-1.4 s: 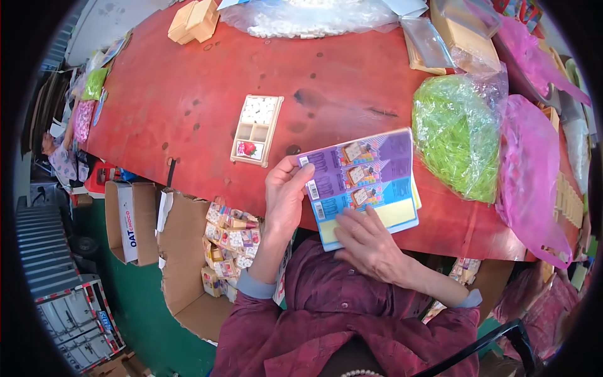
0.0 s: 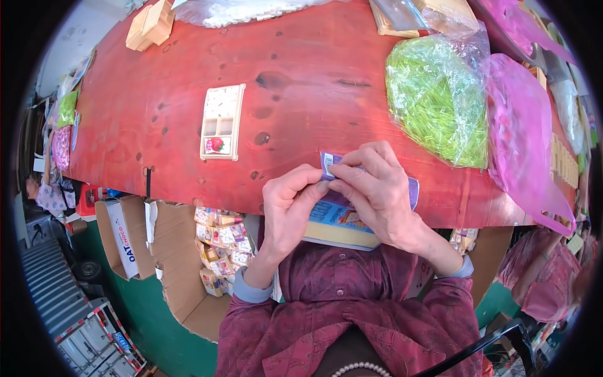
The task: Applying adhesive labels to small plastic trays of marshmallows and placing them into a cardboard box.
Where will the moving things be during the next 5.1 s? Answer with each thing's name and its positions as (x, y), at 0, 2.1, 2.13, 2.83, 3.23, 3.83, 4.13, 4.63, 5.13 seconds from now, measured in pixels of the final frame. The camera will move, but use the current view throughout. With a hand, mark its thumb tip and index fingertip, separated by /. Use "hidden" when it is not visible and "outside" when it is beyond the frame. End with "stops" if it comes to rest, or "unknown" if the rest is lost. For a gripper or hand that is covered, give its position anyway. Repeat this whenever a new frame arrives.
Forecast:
sheet of purple and blue labels: (358, 205) (456, 29) (457, 36) stops
purple adhesive label: (363, 175) (504, 216) (503, 217) (490, 221) (473, 207) (368, 172) (321, 186) (302, 174) (299, 162)
small plastic tray of marshmallows: (221, 122) (221, 122) (221, 122) (225, 122) (297, 149) (303, 148) stops
left hand: (327, 185)/(333, 178) outside outside (226, 123)/(214, 110) (296, 161)/(272, 135) (290, 193)/(322, 165) (287, 189)/(290, 165) (275, 165)/(266, 153) (274, 155)/(269, 146)
right hand: (341, 186)/(338, 168) (538, 223)/(543, 205) (537, 223)/(542, 205) (530, 185)/(530, 183) (518, 165)/(507, 148) (321, 208)/(325, 178) (365, 193)/(373, 157) (334, 181)/(341, 179) (321, 164)/(334, 167)

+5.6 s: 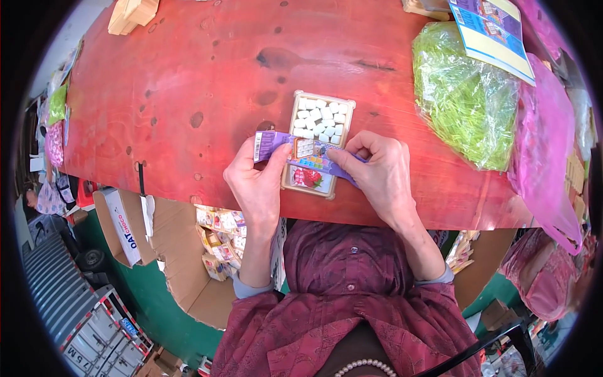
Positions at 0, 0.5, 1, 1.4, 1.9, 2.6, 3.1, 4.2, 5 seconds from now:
purple adhesive label: (310, 154) (308, 171) (290, 201) (293, 212) (295, 220) (282, 228) (294, 247) (275, 275) (283, 279)
small plastic tray of marshmallows: (318, 144) (318, 144) (287, 193) (286, 205) (287, 214) (265, 216) (271, 227) (246, 249) (252, 251)
left hand: (286, 144)/(281, 141) (284, 165)/(260, 145) (260, 225)/(222, 216) (290, 226)/(283, 212) (294, 226)/(294, 212) (280, 241)/(270, 221) (301, 255)/(273, 223) (265, 236)/(277, 245) (288, 226)/(292, 223)
right hand: (339, 152)/(351, 158) (335, 166)/(349, 170) (318, 195)/(333, 195) (318, 202)/(334, 199) (318, 207)/(327, 205) (341, 227)/(350, 212) (320, 244)/(314, 216) (291, 273)/(283, 247) (284, 269)/(276, 254)

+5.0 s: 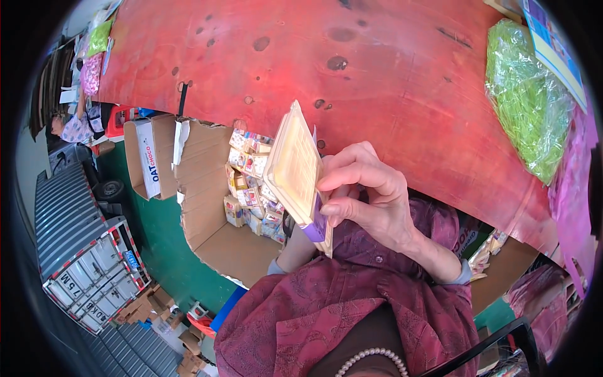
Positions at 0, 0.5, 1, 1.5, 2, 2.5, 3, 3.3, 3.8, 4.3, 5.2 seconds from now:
purple adhesive label: (316, 226) (322, 225) (321, 212) (329, 207) (345, 227) (348, 159) (356, 172) (422, 215) (436, 226) (437, 227) (453, 208)
small plastic tray of marshmallows: (299, 176) (312, 175) (304, 166) (323, 168) (330, 171) (350, 130) (420, 144) (469, 220) (468, 240) (470, 242) (481, 208)
left hand: (331, 173)/(336, 172) (339, 177)/(343, 187) (299, 168)/(311, 174) (305, 175)/(330, 175) (329, 192)/(341, 194) (344, 175)/(343, 138) (346, 168)/(377, 166) (410, 243)/(402, 219) (423, 231)/(416, 224) (428, 228)/(415, 226) (423, 225)/(425, 201)
right hand: (326, 209)/(322, 189) (331, 203)/(335, 191) (350, 208)/(358, 203) (350, 188)/(366, 151) (355, 185)/(379, 149) (385, 186)/(389, 147) (422, 168)/(406, 137) (465, 196)/(443, 186) (463, 200)/(450, 203) (458, 208)/(442, 197) (469, 187)/(461, 188)

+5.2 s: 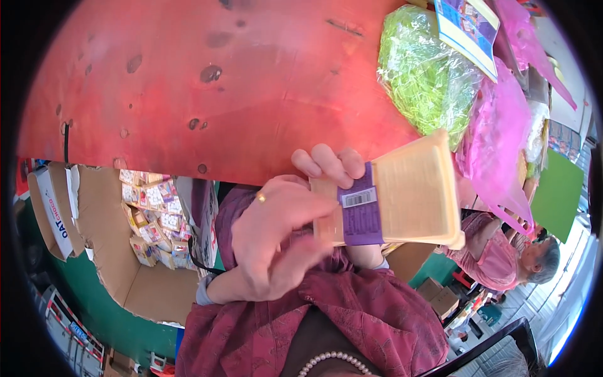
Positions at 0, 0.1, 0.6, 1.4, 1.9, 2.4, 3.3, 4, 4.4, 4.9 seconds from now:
sheet of purple and blue labels: (466, 28) (466, 28) (466, 28) (466, 28) (466, 28) (466, 28) (466, 28) (469, 18) (389, 87) (357, 98)
purple adhesive label: (360, 207) (353, 206) (281, 165) (156, 216) (180, 280) (185, 270) hidden hidden hidden hidden
small plastic tray of marshmallows: (391, 200) (387, 196) (262, 140) (138, 210) (175, 275) (179, 265) hidden hidden hidden hidden
left hand: (332, 237)/(327, 210) (363, 276)/(341, 204) (260, 157)/(264, 131) (144, 227)/(139, 212) (178, 277)/(172, 272) (183, 270)/(176, 263) (141, 255)/(133, 259) (149, 114)/(160, 95) (350, 36)/(363, 45) (307, 80)/(310, 69)
right hand: (373, 182)/(364, 185) (373, 172)/(347, 178) (308, 184)/(307, 147) (288, 177)/(280, 154) (284, 161)/(277, 147) (285, 156)/(279, 143) (300, 177)/(294, 165) (471, 56)/(473, 40) (373, 156)/(382, 127) (386, 69)/(401, 38)

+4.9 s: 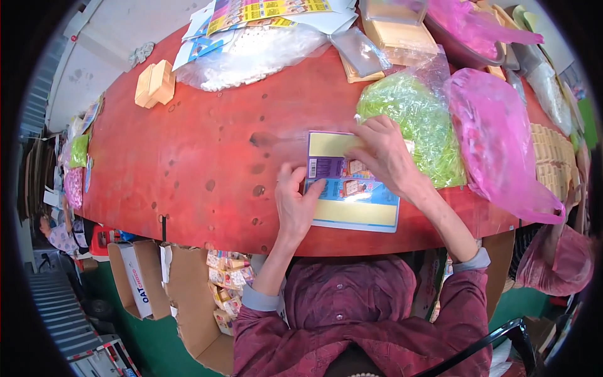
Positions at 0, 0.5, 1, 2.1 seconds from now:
sheet of purple and blue labels: (354, 181) (366, 198) (370, 201) (365, 216)
left hand: (316, 182)/(315, 174) (329, 196)/(329, 186) (340, 211)/(342, 203) (350, 226)/(351, 219)
right hand: (356, 155)/(354, 128) (375, 152)/(371, 157) (352, 210)/(349, 192) (373, 224)/(364, 213)

